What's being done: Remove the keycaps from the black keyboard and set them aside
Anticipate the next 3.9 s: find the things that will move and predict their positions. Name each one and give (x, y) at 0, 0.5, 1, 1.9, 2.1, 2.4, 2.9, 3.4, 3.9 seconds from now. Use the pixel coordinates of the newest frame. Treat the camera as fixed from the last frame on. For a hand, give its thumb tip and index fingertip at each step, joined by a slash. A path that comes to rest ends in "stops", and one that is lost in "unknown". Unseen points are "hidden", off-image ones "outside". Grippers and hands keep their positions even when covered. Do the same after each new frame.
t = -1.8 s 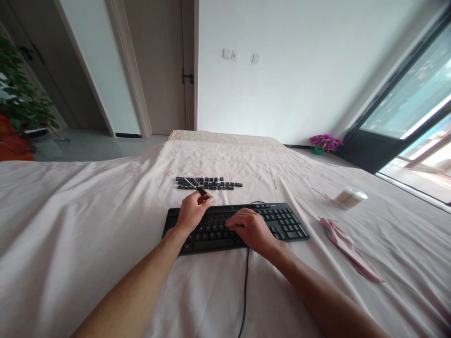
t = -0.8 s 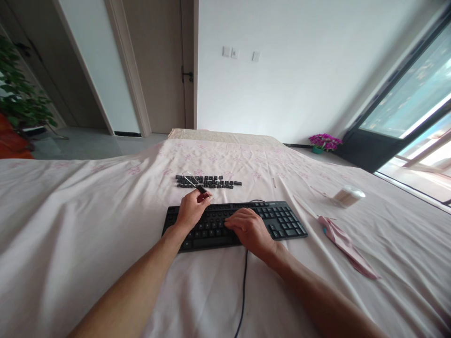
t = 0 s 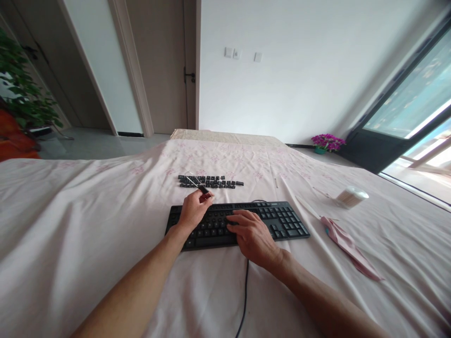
wire keycap puller with black handle: (200, 187) (237, 213) (294, 197) (237, 195) (230, 200) (227, 202) (233, 211) (238, 206) (222, 208)
left hand: (213, 198)/(213, 196) (236, 214)/(236, 214) (242, 233)/(236, 207) (219, 222)/(222, 213) (219, 221)/(219, 219) (220, 221)/(216, 221) (226, 222)/(222, 222) (220, 210)/(224, 196) (220, 206)/(218, 189)
right hand: (239, 232)/(225, 231) (241, 221)/(243, 197) (293, 191)/(280, 192) (230, 196)/(220, 207) (224, 202)/(216, 213) (221, 206)/(215, 219) (229, 207)/(224, 222) (237, 203)/(226, 202) (221, 208)/(220, 207)

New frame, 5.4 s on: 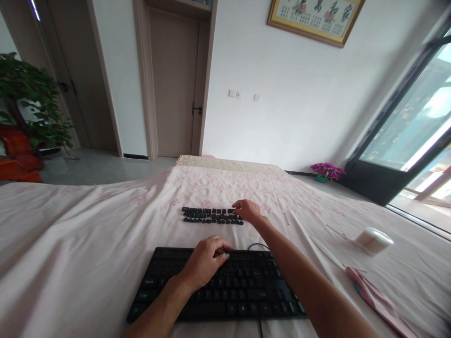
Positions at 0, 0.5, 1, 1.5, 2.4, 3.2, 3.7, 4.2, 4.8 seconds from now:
wire keycap puller with black handle: (252, 208) (249, 208) (249, 208) (253, 217) (251, 250) (269, 272) (244, 255) (246, 232) (256, 209)
small black keycap: hidden hidden hidden hidden hidden (240, 260) (236, 257) (237, 245) (236, 212)
left hand: (227, 256)/(234, 253) (226, 256)/(234, 254) (227, 257)/(234, 253) (226, 258)/(233, 255) (234, 274)/(238, 273) (242, 265)/(245, 258) (238, 262)/(235, 234) (235, 261)/(235, 233) (234, 261)/(242, 251)
right hand: (235, 212)/(234, 207) (232, 210)/(232, 210) (232, 208)/(235, 211) (246, 212)/(237, 219) (244, 256)/(238, 271) (260, 266)/(245, 267) (241, 258)/(239, 258) (242, 242)/(239, 241) (241, 210)/(238, 209)

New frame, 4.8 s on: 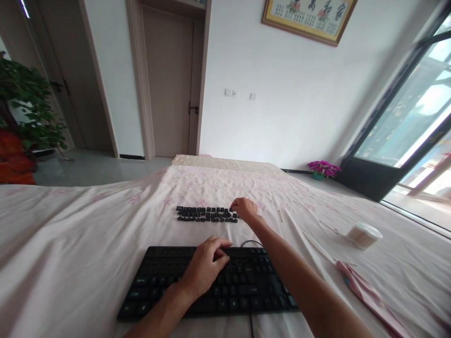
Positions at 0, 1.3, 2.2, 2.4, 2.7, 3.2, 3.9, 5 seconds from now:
wire keycap puller with black handle: (250, 207) (250, 254) (265, 260) (269, 258) (253, 243) (246, 243) (256, 208) (260, 210)
small black keycap: hidden hidden hidden (245, 263) (238, 251) (234, 251) (237, 209) (236, 212)
left hand: (225, 257)/(234, 247) (231, 268)/(236, 265) (245, 264)/(244, 271) (243, 265)/(243, 268) (234, 254)/(234, 240) (230, 246)/(228, 233) (229, 253)/(236, 245) (229, 254)/(237, 250)
right hand: (235, 208)/(233, 207) (242, 255)/(234, 266) (255, 255)/(247, 273) (255, 255)/(243, 268) (247, 241)/(240, 242) (239, 251)/(238, 249) (240, 207)/(241, 208) (243, 202)/(241, 209)

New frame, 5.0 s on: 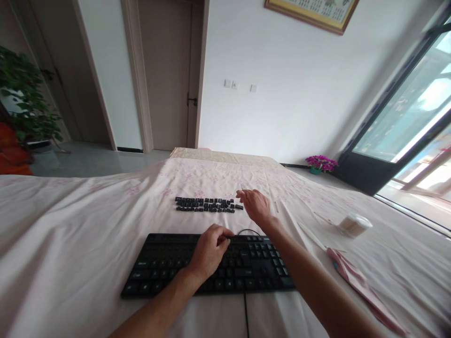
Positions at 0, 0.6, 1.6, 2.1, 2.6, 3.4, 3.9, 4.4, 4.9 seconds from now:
wire keycap puller with black handle: (256, 200) (261, 223) (257, 233) (254, 246) (252, 250) (258, 252) (275, 236) (248, 234) (249, 233)
left hand: (226, 240)/(234, 237) (229, 245)/(236, 243) (234, 252)/(241, 248) (241, 261)/(243, 258) (243, 257)/(243, 256) (252, 252)/(244, 261) (248, 257)/(253, 245) (245, 250)/(251, 246) (242, 244)/(242, 239)
right hand: (240, 192)/(239, 199) (254, 223)/(246, 234) (249, 235)/(244, 254) (249, 243)/(244, 260) (243, 246)/(241, 259) (251, 248)/(249, 263) (266, 231)/(253, 236) (247, 231)/(248, 242) (246, 231)/(249, 244)

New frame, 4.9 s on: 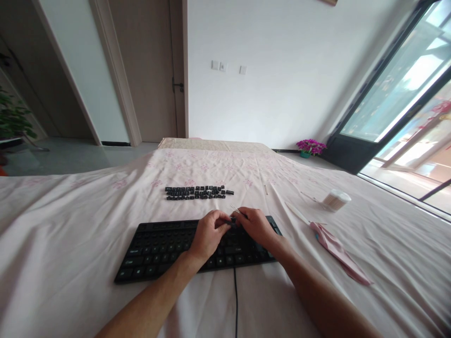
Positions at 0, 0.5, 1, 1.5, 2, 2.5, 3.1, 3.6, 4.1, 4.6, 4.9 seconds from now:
black keyboard: (207, 246) (207, 246) (207, 246) (207, 246) (207, 246) (207, 246) (214, 246) (228, 245) (227, 246) (238, 243) (238, 243)
wire keycap puller with black handle: (237, 215) (242, 215) (250, 186) hidden hidden hidden hidden hidden (281, 212) (172, 231) (160, 238)
large black keycap: (232, 222) (230, 225) (234, 187) (228, 184) stops
left hand: (230, 226)/(231, 221) (230, 224)/(231, 220) (227, 229)/(234, 218) (229, 231)/(236, 225) (229, 232)/(237, 228) (223, 222)/(231, 223) (150, 223)/(157, 213) (177, 227)/(185, 218) (167, 230)/(176, 221) (155, 235)/(166, 230) (155, 238)/(164, 235)
right hand: (235, 213)/(238, 225) (233, 223)/(229, 222) (239, 189)/(238, 190) (233, 185)/(231, 184) (235, 183)/(236, 187) (262, 208)/(261, 211) (276, 216)/(278, 224) (288, 215)/(290, 222) (273, 208)/(268, 207) (171, 223)/(173, 225) (152, 244)/(159, 242)

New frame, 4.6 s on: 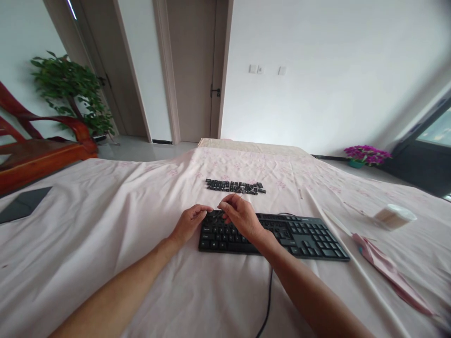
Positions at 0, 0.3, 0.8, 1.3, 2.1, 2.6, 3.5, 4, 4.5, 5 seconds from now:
wire keycap puller with black handle: (221, 208) (212, 212) (208, 215) (211, 216) (224, 213) (220, 211) (232, 177) (223, 174) (218, 170) (223, 203)
wide black keycap: hidden hidden hidden hidden (207, 218) (206, 214) (218, 177) (209, 177) (205, 175) (205, 175)
left hand: (207, 211)/(212, 210) (206, 213)/(211, 213) (210, 232)/(207, 229) (213, 227)/(206, 231) (212, 221)/(214, 214) (209, 217)/(209, 204) (207, 205)/(210, 198) (207, 207)/(214, 204) (207, 207)/(214, 205) (208, 212)/(214, 213)
right hand: (222, 202)/(221, 205) (208, 214)/(210, 216) (198, 225)/(205, 225) (205, 221)/(207, 222) (215, 215)/(212, 217) (221, 211)/(214, 213) (223, 177)/(223, 177) (214, 175)/(214, 176) (214, 164)/(210, 173) (219, 197)/(217, 202)

